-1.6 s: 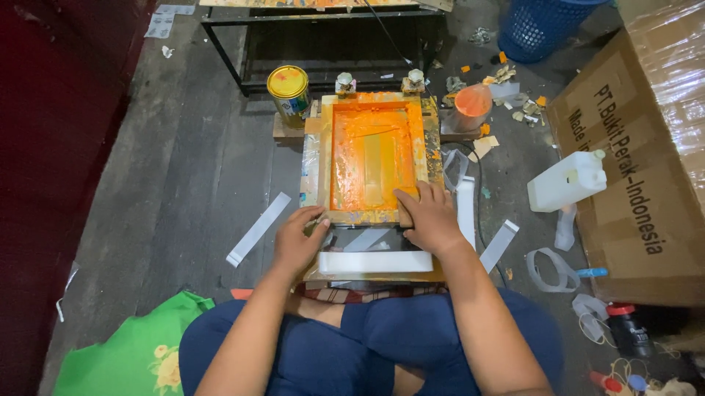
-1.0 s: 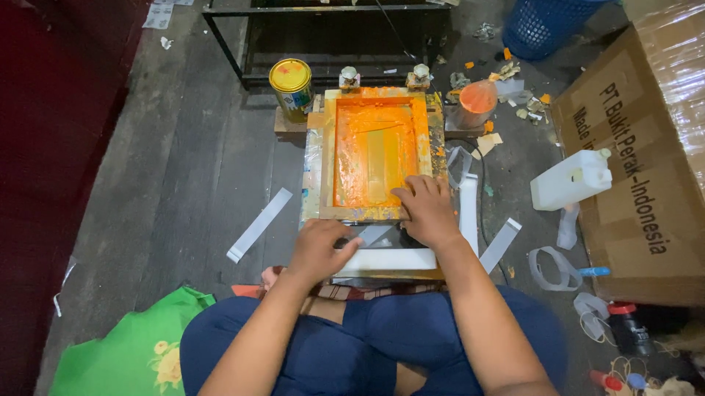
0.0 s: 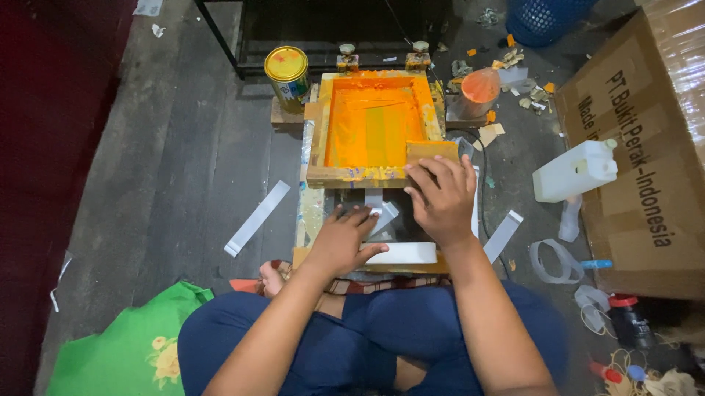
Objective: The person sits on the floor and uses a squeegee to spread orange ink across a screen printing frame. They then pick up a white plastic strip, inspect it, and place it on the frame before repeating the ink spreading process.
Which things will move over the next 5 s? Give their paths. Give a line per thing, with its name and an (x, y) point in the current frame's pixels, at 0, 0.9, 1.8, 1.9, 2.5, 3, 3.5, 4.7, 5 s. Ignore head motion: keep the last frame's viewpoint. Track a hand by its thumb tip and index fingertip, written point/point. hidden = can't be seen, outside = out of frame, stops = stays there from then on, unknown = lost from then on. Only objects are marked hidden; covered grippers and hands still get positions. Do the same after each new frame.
wooden screen printing frame with orange ink: (373, 128) (372, 126) (375, 132) (374, 135) (373, 144) stops
wooden squeegee: (432, 155) (429, 155) (428, 163) (427, 167) (422, 175) (416, 183) stops
translucent white plastic strip: (373, 199) (368, 201) (363, 228) (359, 226) (348, 211) (383, 208) (402, 215) (340, 198) (339, 195)
left hand: (387, 246)/(378, 217) (384, 244)/(372, 229) (335, 233)/(342, 226) (323, 221)/(327, 211) (321, 214)/(315, 202) (336, 211)/(333, 200) (355, 224)/(351, 211) (291, 196)/(291, 187) (283, 191)/(287, 182)
right hand: (408, 186)/(407, 168) (408, 186)/(409, 170) (411, 195)/(416, 172) (411, 199)/(416, 175) (400, 219)/(400, 188) (369, 220)/(371, 186) (369, 218)/(363, 209) (394, 200)/(387, 188) (402, 195)/(392, 185)

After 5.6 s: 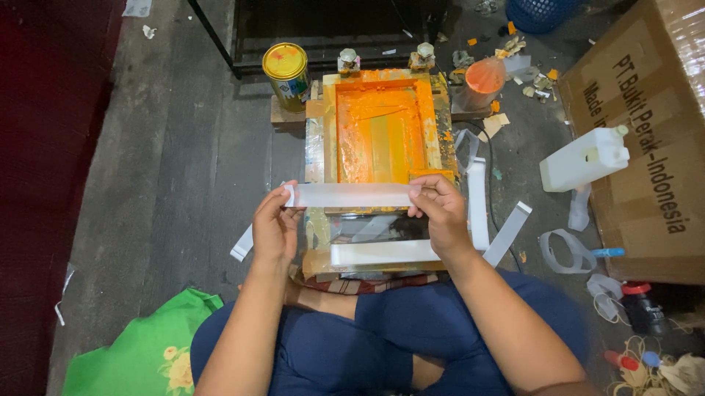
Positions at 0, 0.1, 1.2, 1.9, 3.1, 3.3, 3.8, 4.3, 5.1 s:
translucent white plastic strip: (351, 195) (351, 195) (330, 215) (332, 217) (361, 187) (361, 186) (367, 187) (374, 184) (418, 218)
left hand: (287, 194)/(291, 184) (287, 193)/(291, 184) (357, 214)/(358, 193) (364, 217)/(361, 200) (302, 192)/(300, 186) (302, 195)/(301, 187) (302, 201)/(307, 185) (315, 198)/(311, 185) (359, 218)/(356, 204)
right hand: (413, 190)/(410, 182) (414, 190)/(411, 182) (387, 216)/(386, 201) (385, 216)/(387, 209) (419, 189)/(416, 183) (425, 188)/(419, 185) (418, 186)/(427, 178) (425, 187)/(420, 169) (379, 214)/(374, 197)

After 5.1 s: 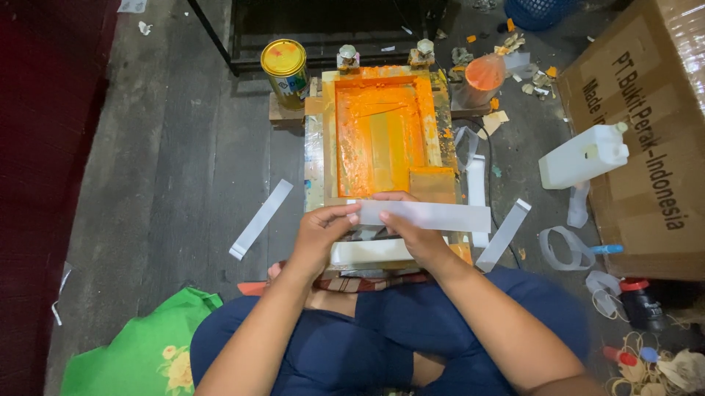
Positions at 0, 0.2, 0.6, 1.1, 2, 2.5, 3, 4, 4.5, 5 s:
translucent white plastic strip: (419, 216) (399, 209) (357, 200) (345, 193) (334, 229) (344, 240) (285, 214) (266, 217) (270, 216) (262, 221)
left hand: (360, 217)/(357, 203) (340, 204)/(334, 194) (303, 194)/(294, 189) (289, 189)/(280, 176) (347, 236)/(352, 217) (314, 248)/(310, 228) (246, 230)/(242, 218) (247, 243)/(240, 235) (251, 251)/(244, 239) (244, 238)/(233, 226)
right hand: (380, 212)/(374, 195) (387, 209)/(382, 193) (390, 204)/(388, 188) (405, 192)/(397, 181) (386, 230)/(389, 221) (402, 236)/(406, 227) (329, 203)/(329, 196) (285, 189)/(280, 184) (282, 189)/(285, 182) (271, 205)/(272, 190)

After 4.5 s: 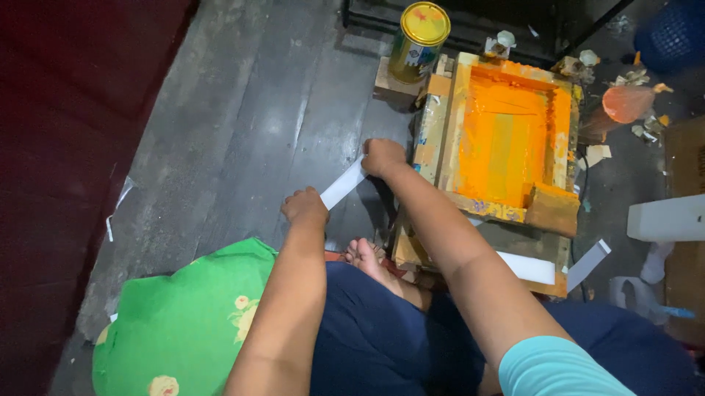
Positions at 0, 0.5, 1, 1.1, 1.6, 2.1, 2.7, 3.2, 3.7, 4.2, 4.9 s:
left hand: (316, 214)/(309, 200) (318, 201)/(309, 185) (351, 190)/(327, 156) (364, 193)/(341, 156) (436, 252)/(435, 202) (476, 281)/(489, 224) (454, 267)/(462, 235) (456, 266)/(462, 242) (458, 267)/(465, 243) (460, 267)/(465, 242) (465, 268)/(467, 243)
right hand: (366, 161)/(367, 154) (359, 175)/(360, 160) (386, 201)/(388, 176) (399, 209)/(400, 176) (480, 263)/(493, 215) (495, 278)/(498, 234) (503, 276)/(493, 242) (504, 275)/(495, 244) (507, 275)/(493, 243) (518, 280)/(510, 250) (516, 277)/(511, 248)

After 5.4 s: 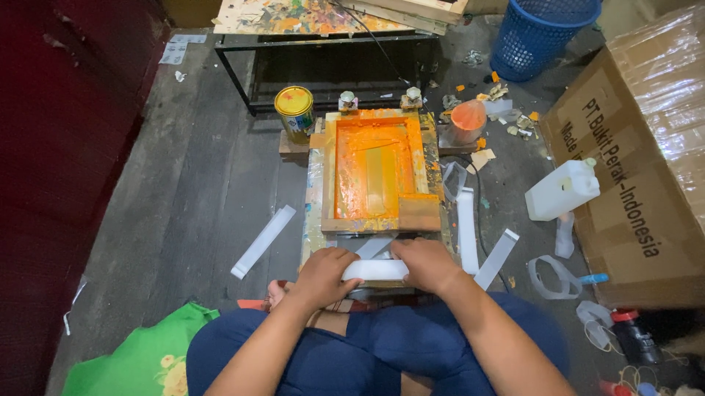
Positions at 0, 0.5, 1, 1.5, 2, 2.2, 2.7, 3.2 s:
translucent white plastic strip: (376, 268) (377, 267) (374, 239) (376, 227) (373, 219) (372, 216) (408, 241) (406, 242)
left hand: (359, 281)/(360, 260) (362, 280)/(360, 258) (343, 231)/(332, 209) (335, 231)/(330, 214) (326, 226)/(322, 215) (324, 226)/(321, 216) (356, 245)/(353, 236) (354, 244)/(352, 235)
right hand: (408, 279)/(398, 256) (408, 280)/(399, 258) (408, 252)/(401, 232) (407, 240)/(401, 218) (414, 221)/(416, 192) (402, 225)/(396, 211) (369, 239)/(361, 233) (370, 239)/(364, 230)

